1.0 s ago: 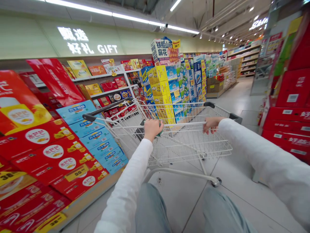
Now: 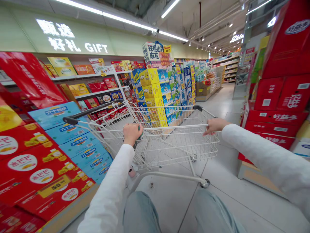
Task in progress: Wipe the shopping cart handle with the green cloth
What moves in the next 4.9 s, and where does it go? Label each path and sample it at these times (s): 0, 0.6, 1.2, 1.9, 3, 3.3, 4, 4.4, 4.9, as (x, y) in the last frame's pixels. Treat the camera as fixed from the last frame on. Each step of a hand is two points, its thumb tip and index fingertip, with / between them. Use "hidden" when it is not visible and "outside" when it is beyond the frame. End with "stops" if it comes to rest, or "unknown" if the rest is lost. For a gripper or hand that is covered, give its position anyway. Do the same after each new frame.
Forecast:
green cloth: (137, 134) (142, 131) (167, 131) (174, 132) (174, 130) (171, 131) (175, 130) (197, 130) (160, 131)
left hand: (141, 125)/(138, 129) (148, 124)/(145, 128) (169, 122)/(166, 126) (179, 123)/(174, 126) (182, 121)/(178, 124) (174, 122)/(171, 126) (179, 122)/(174, 125) (200, 121)/(195, 125) (162, 123)/(159, 127)
right hand: (202, 135)/(211, 135) (202, 134)/(211, 134) (200, 134)/(209, 133) (198, 134)/(207, 134) (198, 133)/(207, 133) (198, 134)/(207, 133) (195, 131)/(204, 131) (202, 130)/(203, 128) (195, 134)/(205, 133)

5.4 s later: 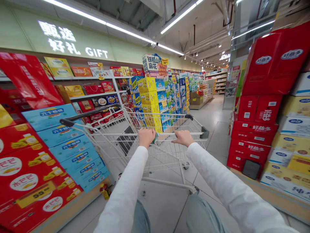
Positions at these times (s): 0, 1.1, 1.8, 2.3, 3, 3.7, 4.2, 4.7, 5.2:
green cloth: (153, 137) (149, 139) (143, 138) (122, 140) (151, 137) (143, 138) (134, 137) (133, 139) (156, 136)
left hand: (154, 129)/(151, 133) (152, 131)/(151, 132) (144, 134)/(143, 134) (121, 132)/(122, 134) (158, 130)/(157, 131) (145, 132)/(144, 134) (128, 126)/(130, 129) (135, 126)/(133, 130) (160, 125)/(158, 129)
right hand: (172, 142)/(177, 137) (175, 140)/(179, 137) (174, 140)/(179, 135) (175, 140)/(180, 136) (178, 139)/(182, 135) stops

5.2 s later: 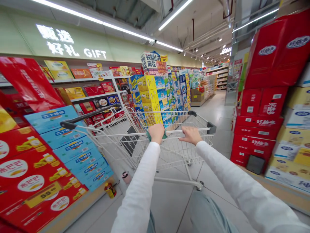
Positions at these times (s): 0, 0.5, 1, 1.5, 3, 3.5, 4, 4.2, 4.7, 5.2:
green cloth: (157, 134) (160, 134) (166, 134) (173, 132) (131, 137) (125, 152) (149, 164) (159, 169) (129, 161) (133, 162)
left hand: (161, 123)/(159, 127) (165, 124)/(163, 127) (177, 123)/(174, 128) (179, 119)/(176, 124) (132, 125)/(130, 130) (110, 139)/(122, 142) unknown

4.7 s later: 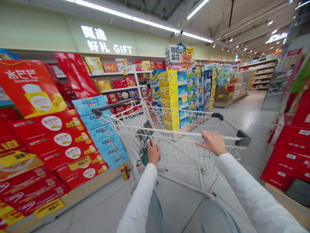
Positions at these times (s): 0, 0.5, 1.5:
green cloth: (145, 151) (148, 152) (134, 135)
left hand: (158, 145)/(152, 137) (149, 153)/(153, 143) (141, 137)/(134, 131)

